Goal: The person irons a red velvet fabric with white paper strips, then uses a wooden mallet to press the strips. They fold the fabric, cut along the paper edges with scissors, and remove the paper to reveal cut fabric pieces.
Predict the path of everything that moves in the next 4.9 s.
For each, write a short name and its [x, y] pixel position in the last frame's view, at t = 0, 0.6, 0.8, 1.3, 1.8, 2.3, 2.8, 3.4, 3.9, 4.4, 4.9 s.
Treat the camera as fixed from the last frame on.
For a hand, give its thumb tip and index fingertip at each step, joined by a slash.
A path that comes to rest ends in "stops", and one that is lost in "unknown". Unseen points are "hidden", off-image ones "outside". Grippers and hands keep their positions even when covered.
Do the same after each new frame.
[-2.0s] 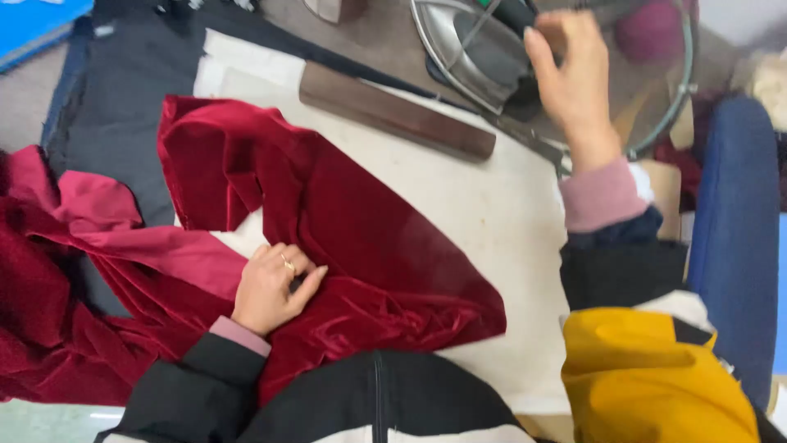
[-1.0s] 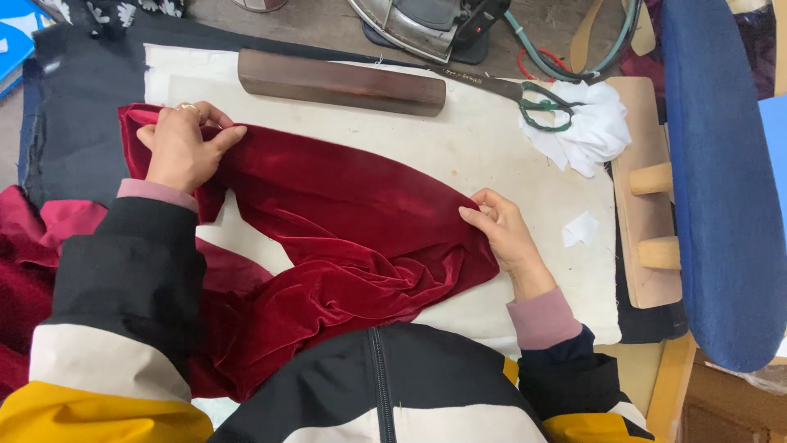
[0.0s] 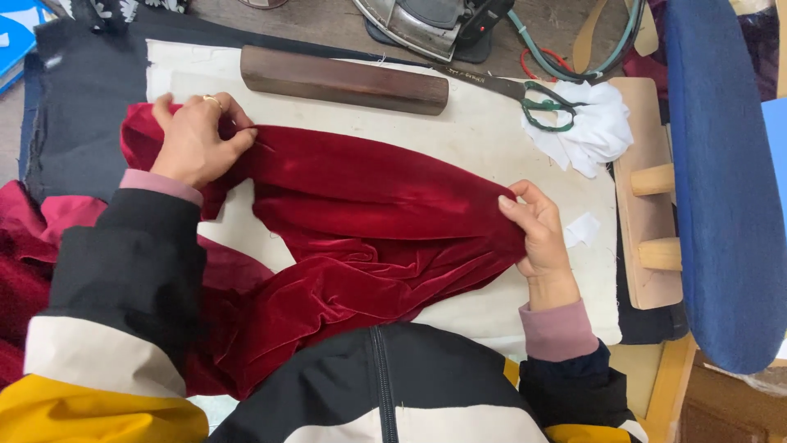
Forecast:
red velvet garment with white strips: [326, 246] [332, 256] [338, 262] [332, 265] [364, 273] [330, 285] [295, 294] [291, 292] [341, 275] [443, 249] [305, 231]
left hand: [247, 130]/[244, 134] [258, 146]/[251, 147] [263, 145]/[255, 139] [383, 188]/[386, 161] [366, 220]/[376, 216] [250, 208]/[238, 212] [247, 138]/[251, 150] [244, 139]/[252, 145] [375, 146]/[384, 152] [436, 263]/[421, 170] [189, 179]/[198, 139]
right hand: [500, 200]/[506, 202] [515, 196]/[517, 199] [511, 199]/[512, 200] [513, 203]/[510, 198] [601, 202]/[602, 190] [625, 190]/[627, 193] [624, 193]/[630, 205] [646, 194]/[646, 222] [406, 228]/[433, 155] [573, 121]/[567, 97] [564, 125]/[555, 122]

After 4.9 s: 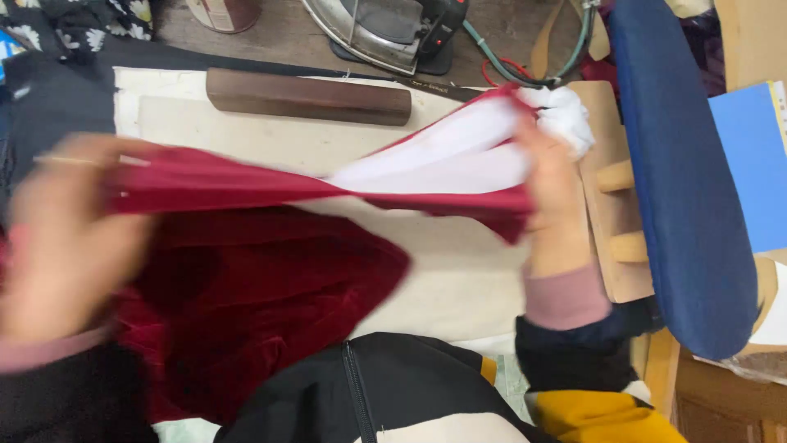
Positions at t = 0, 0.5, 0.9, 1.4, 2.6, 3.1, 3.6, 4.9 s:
red velvet garment with white strips: [271, 240] [224, 245] [222, 213] [241, 249] [233, 263] [214, 263] [174, 263] [202, 273]
steam iron: [387, 27] [387, 27] [387, 27] [387, 27] outside [367, 25] [367, 151] [385, 154]
left hand: [152, 195]/[161, 155] [251, 307]/[230, 254] [250, 288]/[250, 246] [231, 197]/[228, 196] [178, 208]/[151, 213] [148, 198]/[125, 220] [275, 292]/[271, 256] [140, 203]/[117, 214]
right hand: [517, 126]/[510, 124] [407, 188]/[405, 196] [404, 228]/[410, 218] [436, 180]/[440, 189] outside [419, 21]/[427, 25] [396, 171]/[423, 154] [410, 179]/[446, 157]

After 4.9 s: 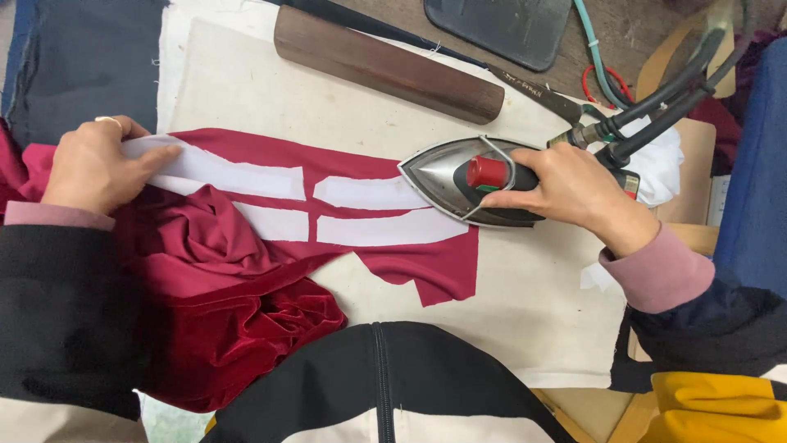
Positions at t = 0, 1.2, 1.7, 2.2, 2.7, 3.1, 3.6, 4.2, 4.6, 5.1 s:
red velvet garment with white strips: [228, 234] [217, 245] [191, 257] [184, 267] [188, 237] [208, 247] [203, 251] [202, 263] [194, 267] [187, 259]
steam iron: [480, 182] [418, 203] [410, 201] [411, 200] [408, 195] [407, 197] [425, 206] [433, 211] stops
left hand: [174, 145]/[147, 150] [249, 305]/[242, 261] [242, 326]/[229, 282] [168, 192]/[130, 176] [158, 142]/[136, 140] [160, 166]/[153, 126] [297, 269]/[292, 251] [427, 305]/[425, 301] [297, 257]/[280, 228] [271, 213]/[249, 183]
right hand: [484, 202]/[532, 187] [412, 224]/[446, 194] [405, 223]/[442, 186] [409, 231]/[435, 186] [405, 225]/[447, 188] [403, 231]/[431, 189] [424, 230]/[431, 195] [442, 215]/[438, 190] stops

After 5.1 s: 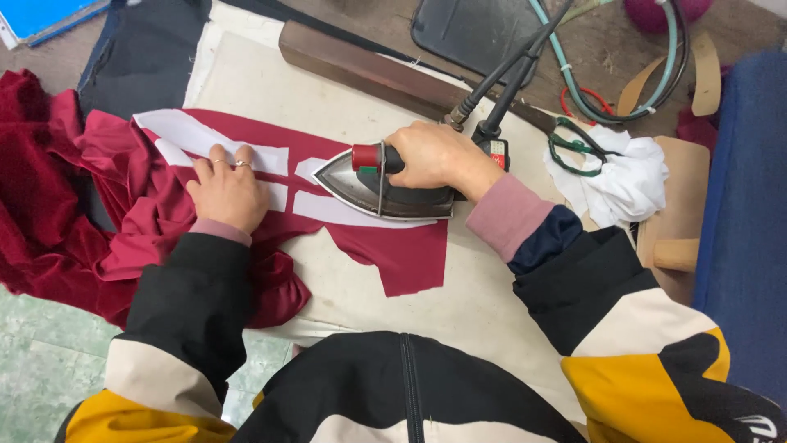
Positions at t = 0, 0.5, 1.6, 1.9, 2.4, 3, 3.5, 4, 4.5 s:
red velvet garment with white strips: [178, 209] [183, 201] [148, 198] [183, 203] [155, 195] [144, 210] [146, 211] [164, 209] [243, 207]
left hand: [257, 185]/[243, 158] [256, 185]/[247, 153] [261, 170]/[228, 143] [183, 136]/[140, 110] [179, 156]/[169, 140] [147, 143]/[146, 146] [129, 122]/[135, 114] [99, 112]/[99, 122] [295, 97]/[304, 62]

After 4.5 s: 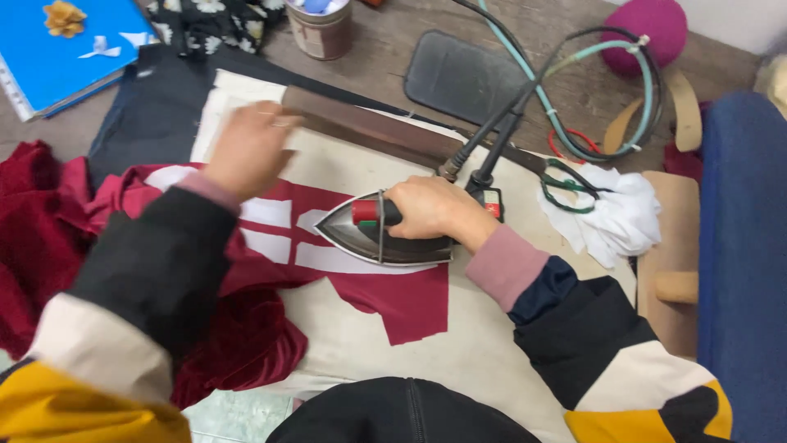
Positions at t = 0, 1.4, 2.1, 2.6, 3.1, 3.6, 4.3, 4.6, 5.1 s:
steam iron: [385, 228] [354, 234] [358, 232] [365, 234] [400, 237] [514, 241] [466, 92] [448, 94] [450, 90]
dark wooden pressing block: [373, 128] [179, 177] [209, 198] [219, 199] [249, 205] [335, 219] [373, 223] [371, 220] [377, 217]
left hand: [293, 153]/[301, 122] [183, 209]/[153, 161] [210, 234]/[182, 185] [220, 230]/[191, 182] [252, 233]/[234, 183] [338, 248]/[347, 202] [393, 250]/[390, 212] [395, 248]/[391, 213] [392, 248]/[392, 206]
right hand: [392, 230]/[404, 220] [374, 231]/[383, 222] [385, 233]/[394, 223] [394, 233]/[402, 224] [427, 239]/[430, 229] [515, 219]/[526, 209] [476, 35]/[484, 33] [451, 45]/[463, 22] [504, 98]/[513, 31]

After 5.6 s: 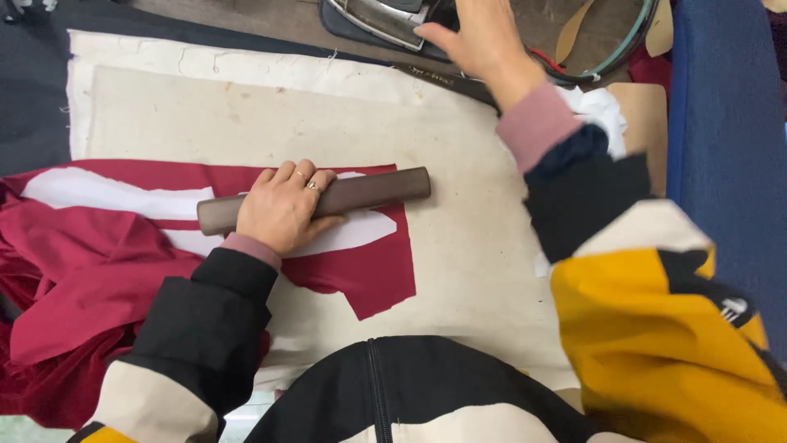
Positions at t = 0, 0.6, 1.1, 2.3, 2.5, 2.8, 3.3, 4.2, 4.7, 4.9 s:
dark wooden pressing block: [315, 201] [316, 165] [328, 183] [330, 197] [328, 185] [319, 163] [330, 196] [326, 188] [333, 197] [327, 177]
left hand: [343, 218]/[327, 175] [344, 172]/[324, 150] [344, 212]/[346, 161] [358, 219]/[356, 169] [368, 196]/[352, 155] [343, 190]/[343, 137] [359, 218]/[355, 167] [354, 206]/[348, 159] [347, 220]/[353, 170] [340, 201]/[350, 150]

